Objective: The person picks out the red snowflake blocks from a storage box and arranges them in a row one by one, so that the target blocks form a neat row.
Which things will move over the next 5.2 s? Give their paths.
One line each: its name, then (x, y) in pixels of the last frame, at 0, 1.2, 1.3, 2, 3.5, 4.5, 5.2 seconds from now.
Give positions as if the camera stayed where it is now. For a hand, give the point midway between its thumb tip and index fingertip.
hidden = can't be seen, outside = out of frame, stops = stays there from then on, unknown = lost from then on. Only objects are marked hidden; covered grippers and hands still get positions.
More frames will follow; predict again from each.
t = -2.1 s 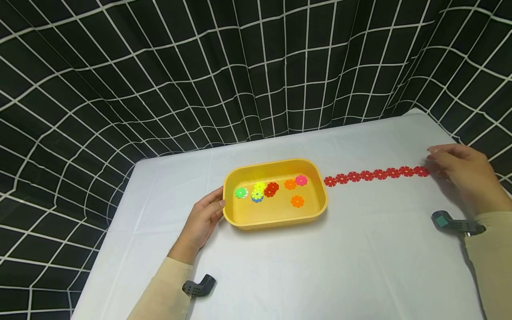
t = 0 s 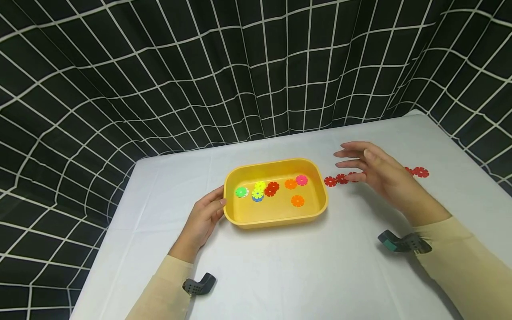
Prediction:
red snowflake block: (270, 190) (270, 190) (270, 190) (270, 190) (271, 190) (270, 184) (270, 179)
right hand: (354, 150) (296, 153) (293, 153) (276, 158) (277, 188) (276, 183) (276, 177)

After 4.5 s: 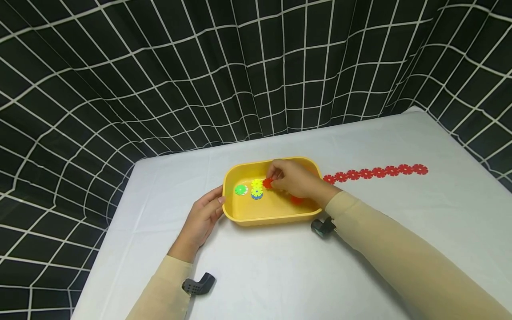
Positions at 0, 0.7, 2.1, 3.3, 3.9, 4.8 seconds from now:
red snowflake block: (268, 183) (268, 178) (272, 169) (322, 159) (351, 158) (384, 155)
right hand: (275, 182) (274, 176) (278, 167) (328, 155) (357, 155) (390, 151)

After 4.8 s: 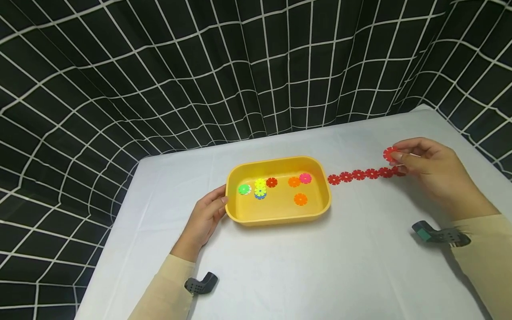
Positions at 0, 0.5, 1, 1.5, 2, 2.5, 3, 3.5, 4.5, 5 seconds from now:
red snowflake block: (391, 155) (420, 151) (441, 154) (447, 163) (443, 167) stops
right hand: (398, 151) (426, 145) (446, 147) (458, 154) (458, 160) (457, 163) (461, 160) (458, 156) (465, 135) (448, 134)

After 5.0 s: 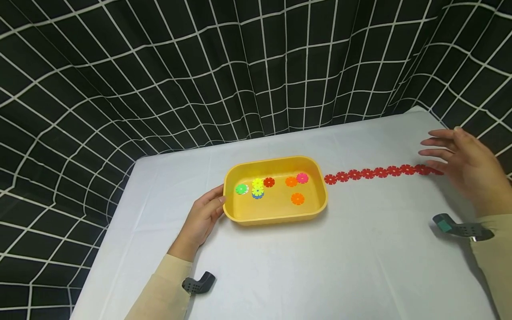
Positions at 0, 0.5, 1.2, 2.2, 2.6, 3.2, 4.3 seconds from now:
right hand: (440, 134) (428, 133) (401, 139) (332, 163) (296, 159) (271, 151) (266, 170)

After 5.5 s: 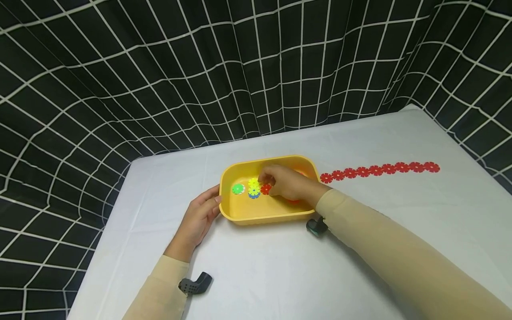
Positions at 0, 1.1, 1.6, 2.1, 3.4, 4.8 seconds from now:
red snowflake block: (266, 189) (262, 190) (261, 184) (263, 176) (307, 155) (386, 147)
right hand: (269, 189) (266, 190) (265, 184) (269, 174) (314, 153) (392, 144)

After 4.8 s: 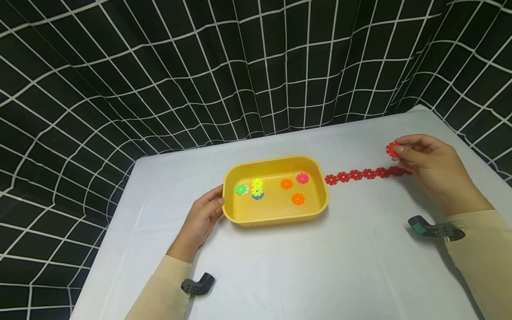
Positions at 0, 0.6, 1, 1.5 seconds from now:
red snowflake block: (394, 149) (421, 148) (450, 152) (455, 165)
right hand: (400, 145) (427, 142) (460, 146) (471, 160)

